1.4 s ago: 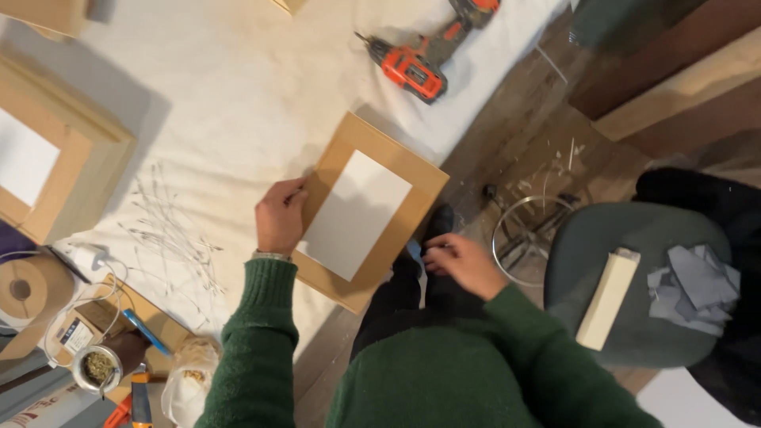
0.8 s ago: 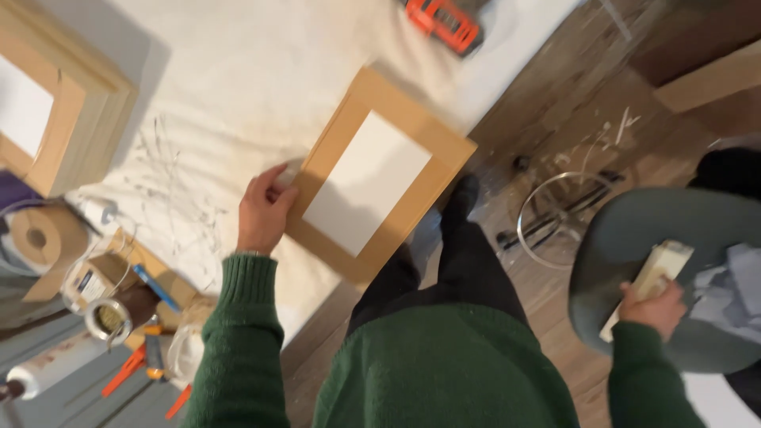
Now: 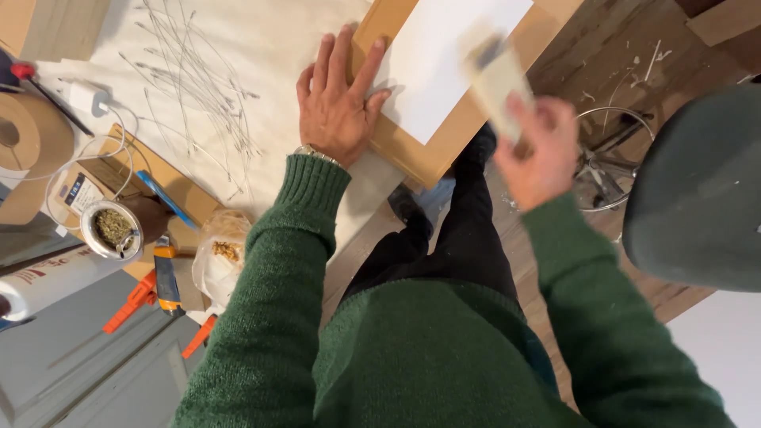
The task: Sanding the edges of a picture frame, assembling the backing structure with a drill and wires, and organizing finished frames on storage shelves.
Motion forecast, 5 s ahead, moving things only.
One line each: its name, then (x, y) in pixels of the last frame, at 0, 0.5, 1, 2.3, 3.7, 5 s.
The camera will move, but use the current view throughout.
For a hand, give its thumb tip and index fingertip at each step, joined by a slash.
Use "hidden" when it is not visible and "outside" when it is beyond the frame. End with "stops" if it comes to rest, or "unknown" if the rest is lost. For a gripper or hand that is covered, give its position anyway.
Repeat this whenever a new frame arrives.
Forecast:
brown picture frame with white center: (449, 50) (440, 67) (440, 68) (438, 56) (451, 59) (461, 48)
pale wooden sanding block: (505, 95) (503, 106) (525, 121) (621, 218) outside outside
left hand: (385, 92)/(377, 40) (384, 95)/(377, 46) (384, 92)/(378, 44) (409, 209)/(403, 197) (381, 12)/(372, 24) (498, 147)/(504, 132)
right hand: (497, 153)/(504, 112) (499, 154)/(509, 115) (511, 140)/(543, 98) (598, 247)/(616, 221) (517, 96)/(507, 84) (726, 77)/(733, 68)

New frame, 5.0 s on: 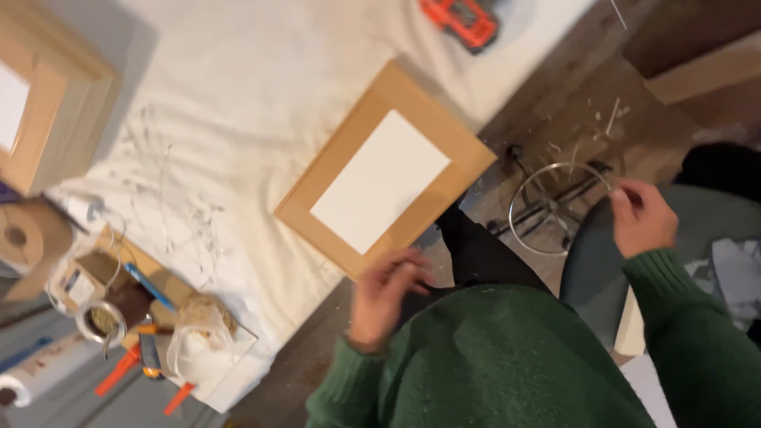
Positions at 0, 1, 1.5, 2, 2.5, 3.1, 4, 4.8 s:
pale wooden sanding block: (631, 321) (627, 273) (436, 257) (412, 299) (364, 334) (345, 342) (403, 327) (663, 276)
left hand: (408, 266)/(417, 250) (343, 233)/(344, 181) (352, 227)/(347, 176) (353, 225)/(348, 178) (354, 221)/(349, 174) (356, 223)/(353, 176) (354, 228)/(347, 179) (290, 234)/(266, 215)
right hand: (614, 195)/(622, 186) (585, 291)/(625, 278) (434, 232)/(449, 213) (418, 283)/(429, 263) (377, 327)/(373, 312) (356, 332)/(347, 325) (405, 333)/(417, 316) (564, 238)/(566, 228)

